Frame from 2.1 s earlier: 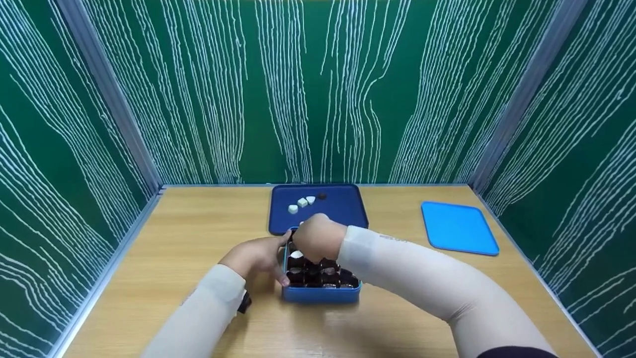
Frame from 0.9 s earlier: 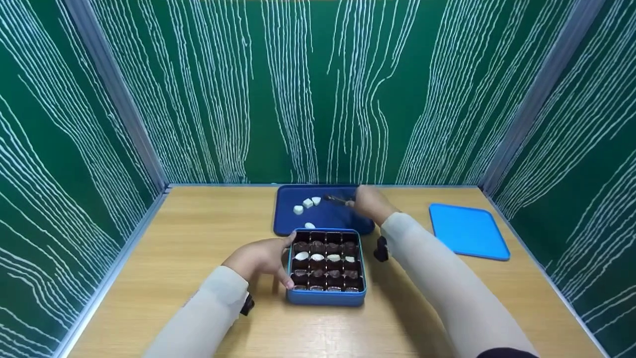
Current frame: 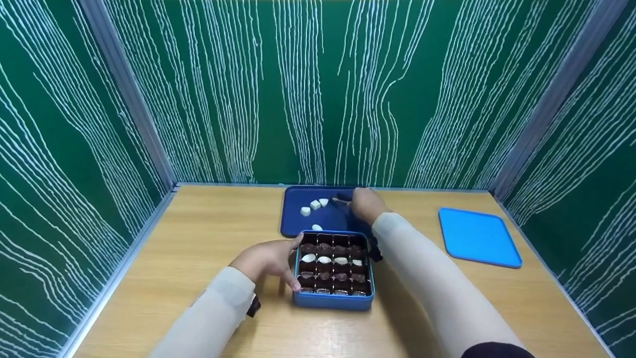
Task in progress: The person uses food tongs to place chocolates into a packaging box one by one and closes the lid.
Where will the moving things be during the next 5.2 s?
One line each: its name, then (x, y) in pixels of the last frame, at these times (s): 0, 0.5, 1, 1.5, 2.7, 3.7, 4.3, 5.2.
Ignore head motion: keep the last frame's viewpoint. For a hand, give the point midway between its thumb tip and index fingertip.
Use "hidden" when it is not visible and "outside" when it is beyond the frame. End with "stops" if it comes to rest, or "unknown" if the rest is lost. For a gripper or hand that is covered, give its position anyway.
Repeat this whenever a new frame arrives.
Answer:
metal food tongs: (346, 202) (369, 217) (372, 218) (370, 220) (364, 214) hidden hidden (326, 220)
dark chocolate piece: (336, 198) (360, 221) (363, 223) (364, 226) (357, 219) hidden hidden (307, 276)
right hand: (366, 204) (387, 215) (390, 217) (389, 215) (381, 210) (327, 253) (325, 255) (346, 219)

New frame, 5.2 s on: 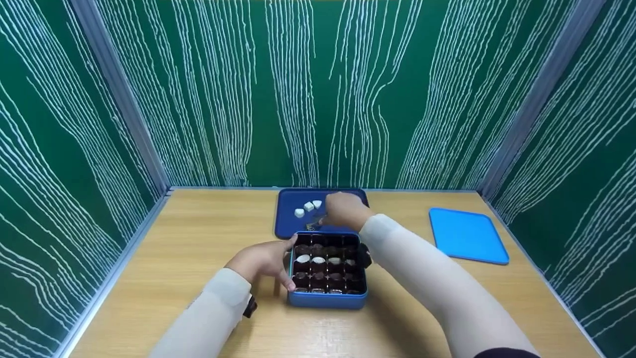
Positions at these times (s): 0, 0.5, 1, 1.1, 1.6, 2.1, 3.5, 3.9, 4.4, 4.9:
metal food tongs: (320, 221) (336, 222) (363, 216) (365, 217) (365, 270) (360, 282) (338, 207) (328, 204) (326, 202) (339, 198)
white chocolate piece: (311, 227) (326, 225) (352, 220) (353, 221) (353, 276) (353, 289) stops
right hand: (339, 219) (351, 219) (378, 216) (381, 218) (385, 266) (375, 276) (359, 209) (354, 202) (352, 202) (364, 200)

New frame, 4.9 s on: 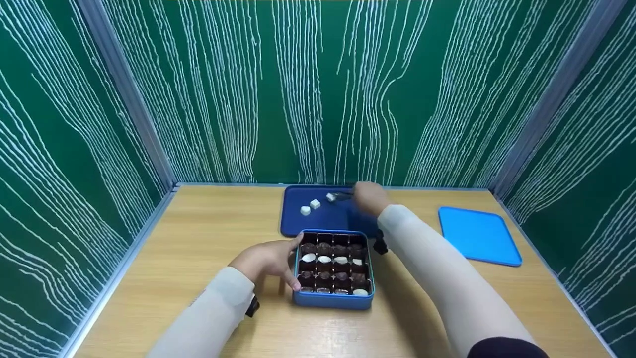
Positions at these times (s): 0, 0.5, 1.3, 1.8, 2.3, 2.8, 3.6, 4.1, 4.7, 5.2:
metal food tongs: (346, 196) (347, 195) (352, 209) (374, 205) (365, 214) (366, 216) (361, 248) (353, 278) (344, 284) (347, 257)
white chocolate piece: (331, 197) (336, 198) (337, 212) (355, 216) (355, 215) (356, 215) (347, 254) (343, 286) (343, 290) (343, 292)
right hand: (371, 199) (370, 200) (374, 210) (395, 208) (384, 214) (383, 214) (382, 252) (377, 276) (366, 282) (365, 253)

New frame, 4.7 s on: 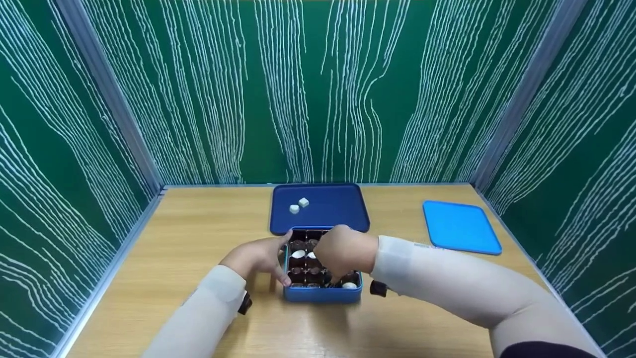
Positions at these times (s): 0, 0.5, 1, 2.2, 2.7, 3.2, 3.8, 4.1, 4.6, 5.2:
metal food tongs: (333, 276) (334, 250) (324, 205) (316, 205) (335, 212) (333, 214) (324, 269) (320, 275) (313, 280) (319, 271)
white chocolate piece: (303, 202) (303, 202) (303, 202) (309, 205) (328, 215) (321, 217) (313, 276) (312, 281) stops
right hand: (353, 273) (351, 245) (342, 207) (336, 205) (354, 208) (358, 215) (348, 263) (340, 268) (336, 274) (343, 261)

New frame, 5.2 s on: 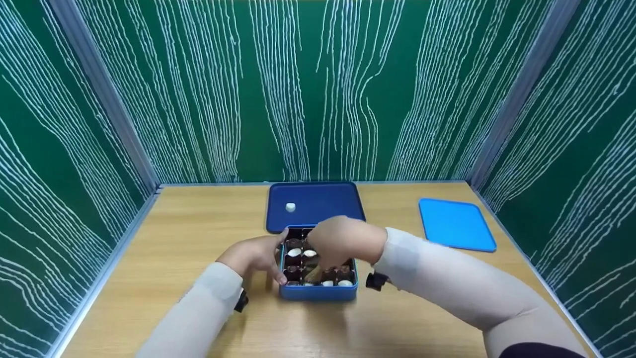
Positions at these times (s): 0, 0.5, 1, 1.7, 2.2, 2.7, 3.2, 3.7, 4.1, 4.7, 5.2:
metal food tongs: (315, 270) (315, 211) (304, 205) (297, 207) (314, 210) (314, 233) (302, 270) (296, 276) (301, 271) (309, 264) (372, 210)
white chocolate piece: (290, 207) (290, 207) (290, 207) (289, 207) (307, 215) (299, 239) (293, 276) (293, 278) stops
right hand: (339, 259) (337, 213) (323, 210) (315, 208) (336, 208) (338, 237) (327, 264) (314, 267) (309, 272) (329, 262) (384, 216)

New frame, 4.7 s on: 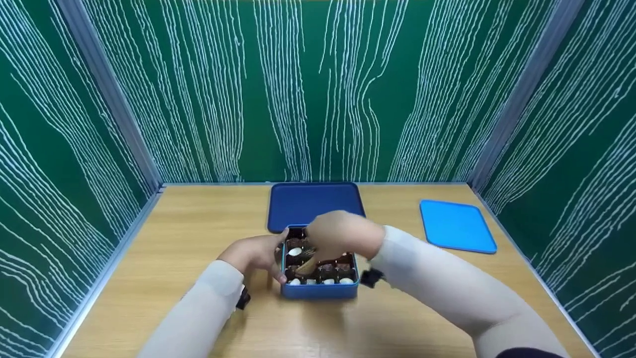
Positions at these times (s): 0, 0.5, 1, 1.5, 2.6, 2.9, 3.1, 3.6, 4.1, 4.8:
metal food tongs: (310, 263) (373, 210) (388, 209) (391, 213) stops
light blue box lid: (457, 226) (457, 226) (457, 226) (457, 226) (445, 205) (398, 177) (370, 179) (315, 206) (323, 235) (319, 252)
left hand: (303, 250) (302, 251) (302, 250) (302, 250) (314, 231) (325, 219) (322, 214) (304, 210) (306, 230) (304, 247)
right hand: (330, 261) (385, 217) (404, 211) (413, 211) (440, 213) (408, 197) (387, 201) (353, 220) (367, 224) (361, 242)

